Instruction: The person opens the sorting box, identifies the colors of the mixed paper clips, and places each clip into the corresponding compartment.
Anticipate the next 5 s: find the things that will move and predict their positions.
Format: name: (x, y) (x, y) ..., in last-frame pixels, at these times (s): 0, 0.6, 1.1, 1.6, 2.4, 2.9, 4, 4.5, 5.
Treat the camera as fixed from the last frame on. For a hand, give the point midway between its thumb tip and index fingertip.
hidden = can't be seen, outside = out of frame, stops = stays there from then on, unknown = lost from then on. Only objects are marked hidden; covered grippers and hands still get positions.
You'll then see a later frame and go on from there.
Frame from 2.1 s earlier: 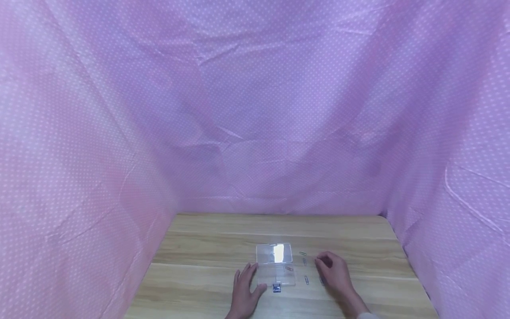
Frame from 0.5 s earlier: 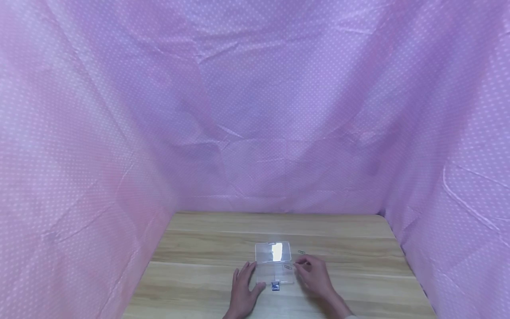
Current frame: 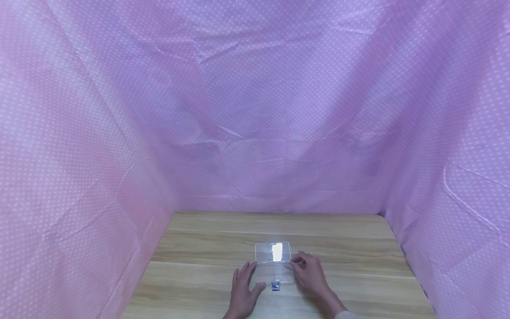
right hand: (289, 266) (287, 267) (286, 267) (287, 267) (312, 267) (318, 268) (315, 265) stops

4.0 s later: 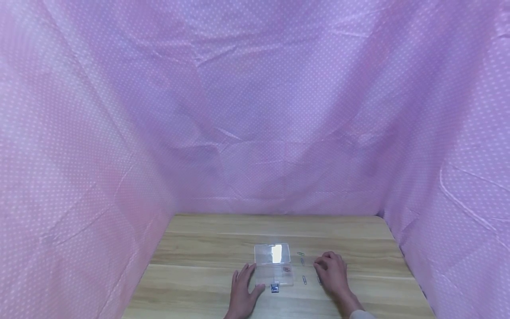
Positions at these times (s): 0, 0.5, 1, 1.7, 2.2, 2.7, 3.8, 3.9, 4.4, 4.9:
red paper clip: (315, 264) (314, 264) (315, 262) (316, 260) (313, 259) (305, 260) (285, 264) (284, 264) (281, 265) (279, 266)
right hand: (314, 267) (314, 267) (317, 264) (317, 264) (315, 264) (305, 266) (285, 269) (284, 268) (279, 271) (278, 271)

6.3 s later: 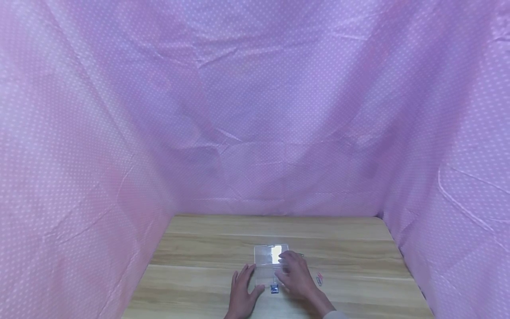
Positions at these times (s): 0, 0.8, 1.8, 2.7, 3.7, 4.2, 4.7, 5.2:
red paper clip: (320, 275) hidden hidden (320, 274) (320, 275) (321, 274) (321, 268) (312, 266)
right hand: (276, 267) (291, 268) (318, 276) (318, 280) (319, 281) (321, 278) (321, 273) (313, 271)

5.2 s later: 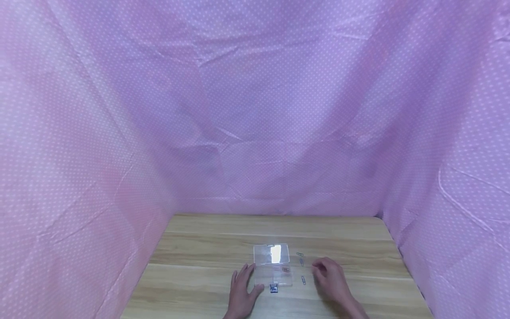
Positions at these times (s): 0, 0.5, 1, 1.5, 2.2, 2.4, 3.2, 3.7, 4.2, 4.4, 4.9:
red paper clip: (312, 265) (305, 263) (295, 263) (282, 262) (277, 264) (277, 265) hidden hidden hidden hidden hidden
right hand: (313, 270) (306, 269) (295, 269) (282, 268) (275, 270) (275, 270) (277, 265) (287, 267) (299, 270) (304, 272) (315, 278)

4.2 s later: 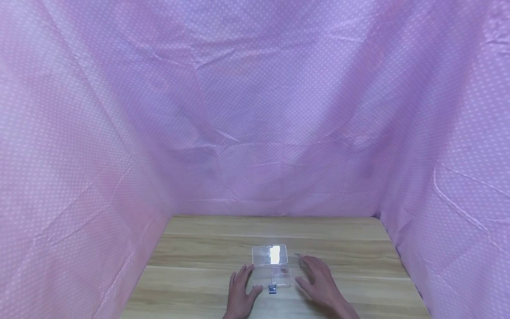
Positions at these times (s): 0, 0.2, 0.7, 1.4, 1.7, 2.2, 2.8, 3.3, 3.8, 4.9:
red paper clip: hidden hidden hidden hidden hidden (317, 275) (317, 275) (316, 269) (310, 267) (287, 263)
right hand: (298, 271) (303, 274) (313, 279) (316, 279) (316, 279) (316, 281) (318, 279) (316, 275) (310, 272) (287, 270)

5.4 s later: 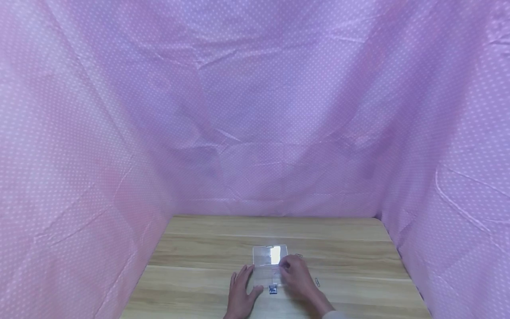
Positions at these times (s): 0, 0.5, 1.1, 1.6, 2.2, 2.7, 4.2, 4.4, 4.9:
right hand: (278, 272) (274, 272) (274, 270) (275, 267) (282, 265) (293, 269) (315, 281) stops

